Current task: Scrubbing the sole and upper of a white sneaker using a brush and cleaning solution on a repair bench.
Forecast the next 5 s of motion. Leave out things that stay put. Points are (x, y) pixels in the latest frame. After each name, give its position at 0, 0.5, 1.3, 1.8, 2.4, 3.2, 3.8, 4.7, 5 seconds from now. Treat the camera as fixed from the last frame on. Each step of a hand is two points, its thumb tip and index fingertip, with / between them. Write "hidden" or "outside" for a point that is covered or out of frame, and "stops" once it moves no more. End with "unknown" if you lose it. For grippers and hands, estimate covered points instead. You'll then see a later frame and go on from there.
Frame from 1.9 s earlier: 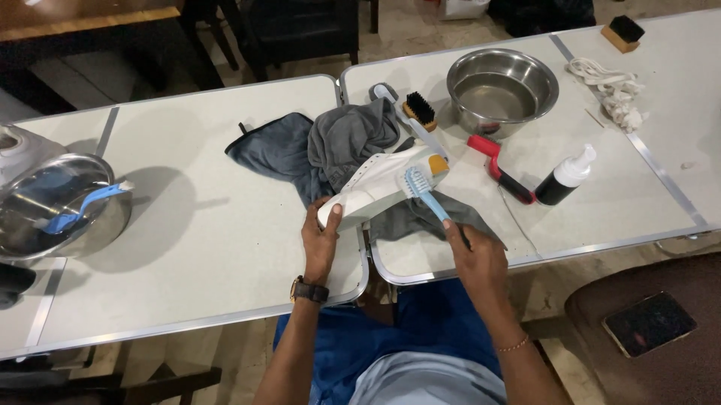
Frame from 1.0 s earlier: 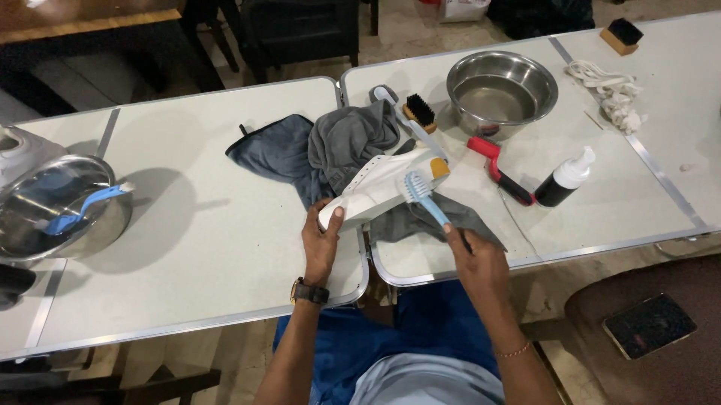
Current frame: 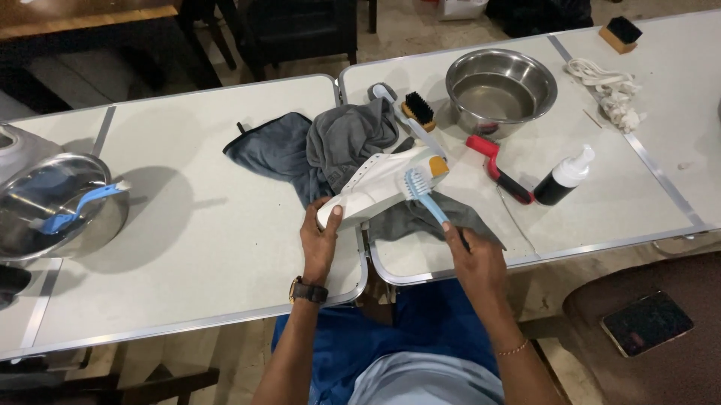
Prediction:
light blue scrub brush with white bristles: (436, 208) (419, 220) (434, 214) (433, 212) (412, 216) (442, 171) (428, 169) (486, 128) (521, 127)
right hand: (451, 227)/(451, 253) (432, 236)/(440, 264) (448, 230)/(455, 262) (448, 226)/(456, 258) (422, 226)/(443, 256) (459, 174)/(465, 182) (443, 171)/(456, 180) (499, 145)/(476, 167) (531, 143)/(500, 159)

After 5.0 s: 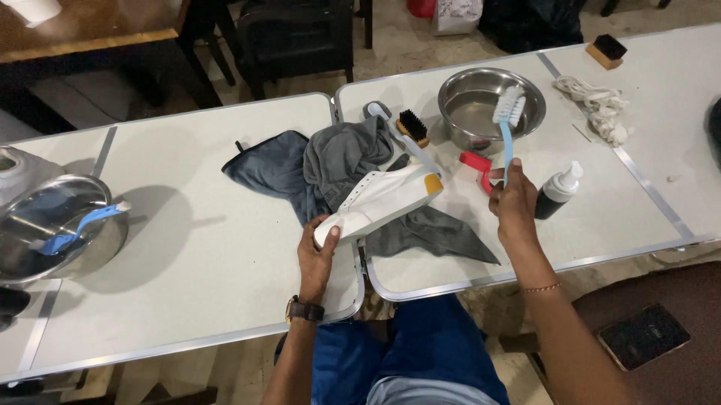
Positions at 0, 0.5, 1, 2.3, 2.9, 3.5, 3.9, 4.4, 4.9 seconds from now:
white sneaker with yellow heel patch: (379, 201) (378, 202) (378, 202) (382, 204) (384, 205) (387, 209) (389, 207) (385, 209) (394, 211)
light blue scrub brush with white bristles: (508, 146) (511, 144) (513, 144) (419, 224) (427, 207) (441, 208) (380, 235) (473, 209) (477, 210)
left hand: (335, 224)/(326, 216) (335, 224)/(326, 216) (336, 226)/(326, 217) (355, 241)/(331, 215) (354, 242)/(333, 215) (352, 244)/(336, 216) (352, 246)/(334, 217) (350, 245)/(333, 217) (355, 253)/(343, 215)
right hand: (518, 161)/(489, 177) (522, 160)/(492, 174) (523, 159)/(492, 172) (433, 244)/(426, 220) (422, 206)/(450, 229) (434, 211)/(464, 228) (364, 241)/(395, 249) (468, 208)/(489, 238) (478, 209)/(481, 239)

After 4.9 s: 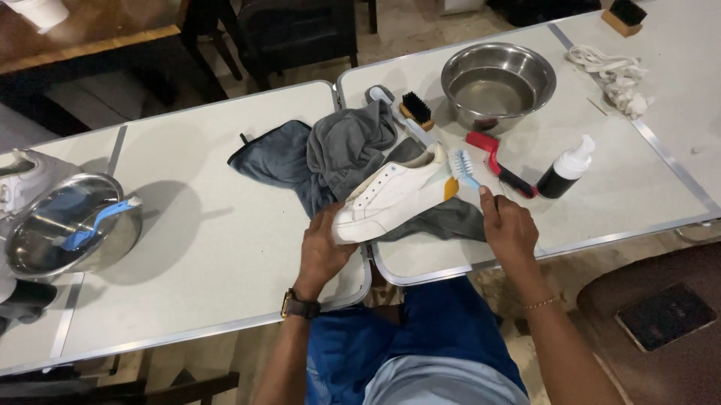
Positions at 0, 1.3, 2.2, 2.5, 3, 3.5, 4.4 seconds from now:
light blue scrub brush with white bristles: (481, 191) (524, 134) (436, 206) (430, 211) (445, 201) (414, 226) (386, 227)
left hand: (359, 240)/(344, 202) (362, 233)/(339, 203) (362, 234)/(334, 204) (349, 221)/(327, 207) (364, 234)/(329, 205) (376, 245)/(342, 196) (375, 247)/(326, 195)
right hand: (482, 190)/(487, 221) (535, 121)/(513, 138) (437, 209)/(456, 239) (429, 213)/(448, 240) (449, 206)/(459, 220) (411, 230)/(431, 243) (383, 231)/(401, 247)

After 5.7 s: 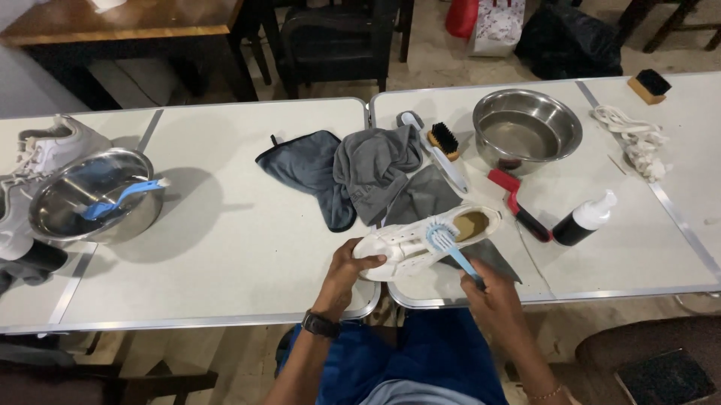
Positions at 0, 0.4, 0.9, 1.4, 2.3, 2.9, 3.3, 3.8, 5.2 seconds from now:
white sneaker with yellow heel patch: (426, 240) (404, 205) (405, 214) (407, 209) (403, 203) stops
light blue scrub brush with white bristles: (464, 263) (498, 237) (437, 240) (455, 220) (432, 222) (435, 215) (482, 209) stops
left hand: (385, 257)/(374, 238) (368, 230)/(349, 208) (372, 243)/(355, 218) (375, 226)/(362, 200) (370, 224)/(350, 202) stops
right hand: (461, 273)/(455, 261) (499, 251)/(492, 251) (420, 238)/(447, 251) (451, 216)/(465, 242) (425, 228)/(430, 227) (411, 207)/(437, 230) (458, 200)/(482, 216) (445, 203)/(473, 219) (452, 205)/(476, 221)

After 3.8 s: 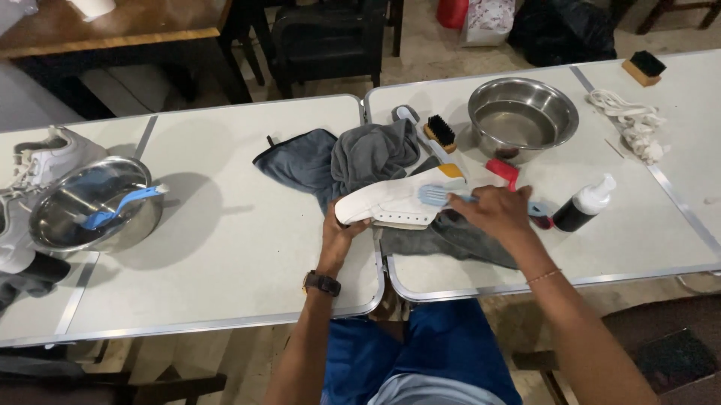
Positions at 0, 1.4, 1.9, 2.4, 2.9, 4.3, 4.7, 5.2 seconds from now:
light blue scrub brush with white bristles: (473, 201) (477, 203) (446, 196) (396, 196) (395, 191) (415, 180) (418, 181) (417, 190)
right hand: (444, 196)/(473, 210) (451, 197)/(476, 212) (419, 194)/(448, 200) (364, 200)/(397, 203) (362, 195)/(391, 194) (391, 183)/(409, 187) (395, 182)/(416, 186) (391, 191)/(410, 195)

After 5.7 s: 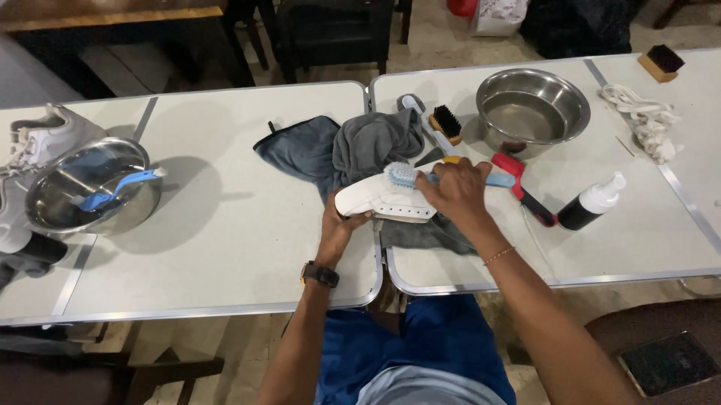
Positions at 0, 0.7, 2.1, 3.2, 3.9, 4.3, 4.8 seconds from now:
light blue scrub brush with white bristles: (442, 177) (454, 180) (497, 179) (505, 190) (486, 202) (488, 194) (496, 201)
right hand: (419, 175)/(438, 185) (430, 175)/(446, 184) (472, 167)/(485, 177) (484, 174)/(495, 187) (486, 189)/(486, 215) (488, 177)/(485, 203) (491, 190)/(496, 214)

